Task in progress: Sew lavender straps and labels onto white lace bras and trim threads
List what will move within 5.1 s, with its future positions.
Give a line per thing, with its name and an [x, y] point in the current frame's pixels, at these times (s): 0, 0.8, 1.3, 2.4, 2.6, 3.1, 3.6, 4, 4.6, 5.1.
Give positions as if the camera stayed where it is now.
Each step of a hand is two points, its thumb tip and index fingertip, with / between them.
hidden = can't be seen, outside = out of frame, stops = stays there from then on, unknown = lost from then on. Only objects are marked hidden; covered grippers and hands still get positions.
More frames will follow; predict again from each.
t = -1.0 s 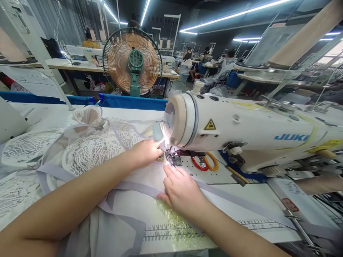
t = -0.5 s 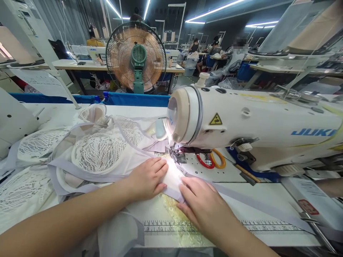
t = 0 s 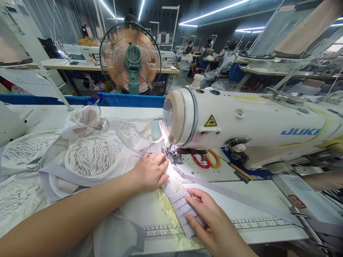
white lace bra with lavender trim: [99, 157] [99, 155] [100, 154] [106, 148] [110, 146] [110, 144] [112, 142] stops
left hand: [168, 176]/[168, 163] [169, 175]/[166, 165] [169, 174]/[167, 163] [158, 179]/[159, 175] [166, 180]/[171, 172] [166, 180]/[169, 170] [166, 175]/[168, 171] [164, 176]/[167, 171] [165, 176]/[166, 166] [160, 181]/[167, 170]
right hand: [190, 213]/[182, 203] [187, 204]/[179, 195] [191, 194]/[185, 187] [186, 200]/[178, 184] [189, 195]/[181, 181] [185, 194]/[177, 181] [180, 190]/[174, 173] [179, 192]/[172, 176] stops

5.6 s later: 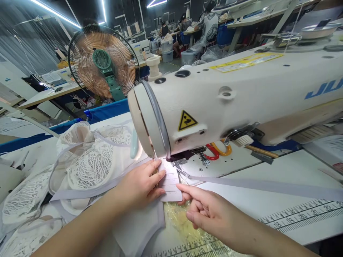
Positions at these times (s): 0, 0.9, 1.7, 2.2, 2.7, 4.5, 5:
white lace bra with lavender trim: [94, 168] [94, 165] [86, 176] [90, 188] hidden hidden hidden
left hand: [162, 189]/[165, 173] [151, 168]/[156, 167] [145, 159]/[146, 161] [146, 162]/[145, 149] outside unknown
right hand: [184, 213]/[174, 186] [186, 210]/[175, 190] outside outside/[219, 247] [211, 229]/[208, 217] unknown

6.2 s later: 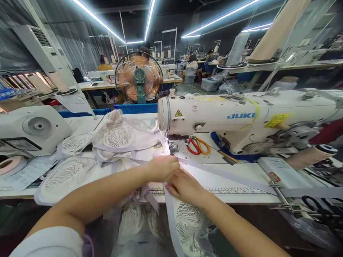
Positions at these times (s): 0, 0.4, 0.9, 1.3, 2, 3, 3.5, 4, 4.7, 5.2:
white lace bra with lavender trim: [119, 138] [120, 137] [121, 131] stops
white lace bra with lavender trim: [188, 218] [186, 219] [184, 222] [181, 219] [189, 223] [201, 226] [197, 223] [178, 236] [164, 201] [137, 185]
left hand: [174, 175]/[174, 173] [154, 149]/[154, 145] [130, 186]/[136, 172] [127, 182]/[138, 171] [161, 177]/[159, 169] [165, 181]/[163, 173] [165, 181]/[164, 174] [157, 178]/[160, 174] unknown
right hand: [168, 187]/[162, 176] [161, 190]/[162, 168] [153, 178]/[159, 163] [158, 174]/[158, 163] [219, 235]/[207, 224] unknown

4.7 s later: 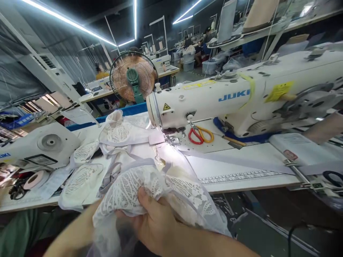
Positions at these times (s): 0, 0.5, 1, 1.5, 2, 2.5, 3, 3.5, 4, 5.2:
white lace bra with lavender trim: [158, 193] [136, 181] [134, 173] [131, 168] [133, 166] [132, 165] [130, 163] [132, 162] [132, 158] [133, 155]
right hand: [139, 184]/[133, 172] [178, 186]/[169, 182] [169, 170]/[167, 166] [168, 169]/[168, 162] [170, 162]/[165, 150] [168, 159]/[166, 148] [168, 162]/[166, 150] [167, 162]/[166, 149] [166, 163]/[166, 150] [171, 160]/[170, 155]

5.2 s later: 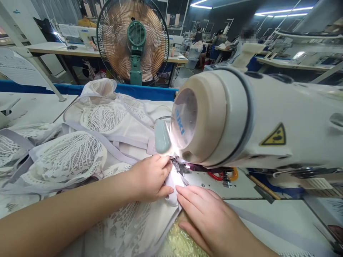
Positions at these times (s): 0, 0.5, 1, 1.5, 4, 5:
left hand: [173, 190]/[169, 170] [172, 191]/[168, 177] [173, 192]/[170, 174] [173, 193]/[170, 173] [166, 180]/[165, 176] [169, 185]/[168, 177]
right hand: [181, 217]/[176, 198] [184, 217]/[179, 200] [185, 217]/[179, 202] [186, 216]/[179, 201] [165, 179]/[171, 168] [182, 196]/[178, 189]

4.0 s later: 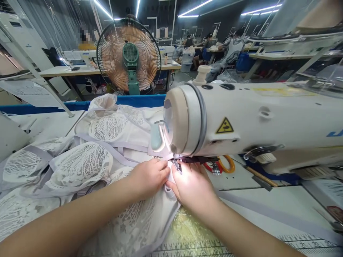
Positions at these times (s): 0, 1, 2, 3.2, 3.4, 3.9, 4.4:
white lace bra with lavender trim: [113, 187] [118, 185] [117, 182] [117, 176] [115, 175] [115, 164] [115, 159]
right hand: [167, 177]/[172, 166] [182, 190]/[179, 184] [194, 205]/[184, 197] [193, 208]/[181, 196] [192, 207]/[183, 197] [189, 206]/[179, 189] [184, 205]/[178, 186]

